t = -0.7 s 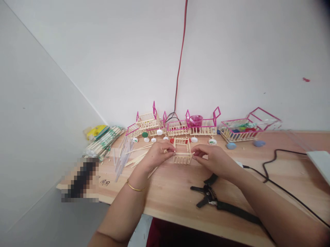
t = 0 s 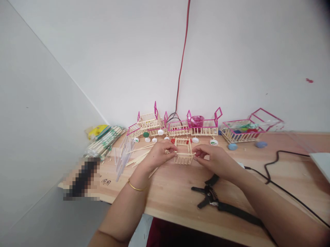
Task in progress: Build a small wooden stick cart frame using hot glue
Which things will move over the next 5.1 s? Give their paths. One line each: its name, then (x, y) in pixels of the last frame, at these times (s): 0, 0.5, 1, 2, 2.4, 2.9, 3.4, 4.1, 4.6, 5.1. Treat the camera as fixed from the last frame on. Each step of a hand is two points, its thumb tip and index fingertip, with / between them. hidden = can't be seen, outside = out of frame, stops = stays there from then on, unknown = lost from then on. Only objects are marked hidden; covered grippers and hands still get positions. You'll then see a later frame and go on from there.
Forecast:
left hand: (178, 154)/(179, 152) (175, 148)/(174, 146) (166, 137)/(163, 147) (178, 158)/(176, 151) (175, 160)/(176, 156) (177, 160)/(177, 157) (177, 160)/(177, 156) (177, 156)/(177, 153) stops

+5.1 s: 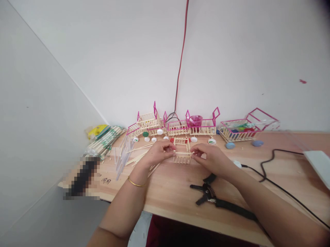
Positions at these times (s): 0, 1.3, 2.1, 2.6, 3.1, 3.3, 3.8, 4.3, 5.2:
left hand: (177, 155)/(176, 152) (176, 155)/(177, 149) (177, 155)/(176, 151) (177, 155)/(176, 152) (177, 158)/(177, 150) (175, 161)/(178, 150) (176, 157)/(176, 151) (176, 154)/(175, 153) (173, 154)/(176, 154)
right hand: (194, 156)/(191, 154) (192, 155)/(190, 152) (193, 155)/(190, 154) (192, 155)/(189, 154) (191, 156)/(189, 149) (192, 157)/(190, 146) (193, 155)/(190, 154) stops

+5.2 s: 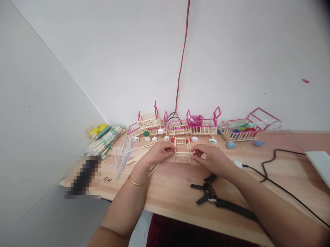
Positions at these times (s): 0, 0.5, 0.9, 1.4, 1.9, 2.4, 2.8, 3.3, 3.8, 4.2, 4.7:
left hand: (174, 153)/(177, 153) (173, 153)/(175, 156) (173, 154)/(173, 158) (167, 151)/(166, 153) (170, 153)/(161, 154) (173, 155)/(169, 155) (177, 156)/(176, 153) (177, 154)/(175, 155) (174, 155)/(177, 150) (176, 154)/(175, 154) (174, 161)/(179, 153)

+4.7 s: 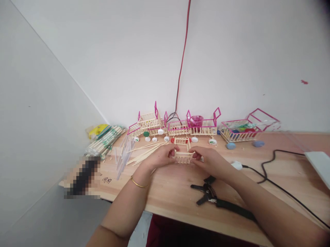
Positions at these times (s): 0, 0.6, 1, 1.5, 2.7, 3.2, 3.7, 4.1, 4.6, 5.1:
left hand: (175, 162)/(180, 153) (177, 159)/(181, 155) (179, 160)/(182, 157) (180, 160)/(183, 153) (171, 140)/(164, 147) (162, 148)/(162, 151) (156, 156)/(160, 155) (158, 155)/(159, 156) (158, 152)/(161, 152) (158, 160)/(160, 160)
right hand: (194, 160)/(189, 154) (197, 155)/(197, 159) (199, 156)/(197, 157) (198, 157)/(195, 154) (195, 156)/(195, 149) (193, 155)/(194, 140) (195, 152)/(195, 140) (195, 151)/(196, 140) stops

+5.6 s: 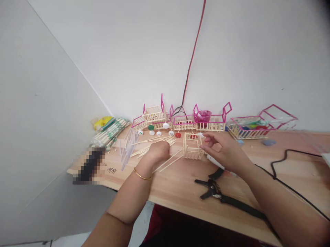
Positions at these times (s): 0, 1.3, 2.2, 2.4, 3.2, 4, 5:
left hand: (167, 155)/(167, 155) (161, 148)/(162, 149) (187, 143)/(190, 143) (188, 145)/(191, 145) (188, 146)/(192, 146) (188, 146)/(192, 146) (187, 145)/(186, 147)
right hand: (203, 145)/(202, 135) (204, 144)/(204, 135) (221, 139)/(217, 140) (217, 144)/(215, 146) (214, 148)/(211, 149) stops

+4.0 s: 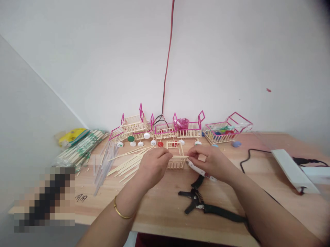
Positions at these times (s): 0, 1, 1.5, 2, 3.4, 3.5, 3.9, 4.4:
long wooden stick: (176, 156) (174, 157) (172, 153) (167, 146) (168, 147) (168, 147) (172, 151) (157, 142)
white hot glue gun: (203, 172) (203, 172) (203, 172) (203, 172) (225, 160) (226, 161) (230, 163) (230, 163)
dark-handled cutting pliers: (199, 200) (199, 200) (199, 200) (199, 200) (199, 200) (199, 200) (199, 200) (200, 193)
left hand: (169, 158)/(173, 157) (167, 157)/(167, 159) (165, 155)/(168, 156) (163, 151)/(164, 151) (164, 152)/(166, 152) (164, 152)/(166, 152) (169, 155)/(170, 155) (156, 147)/(158, 147)
right hand: (191, 157)/(188, 159) (191, 158)/(190, 160) (193, 155)/(192, 147) (191, 162)/(188, 158) (228, 162)/(228, 170) unknown

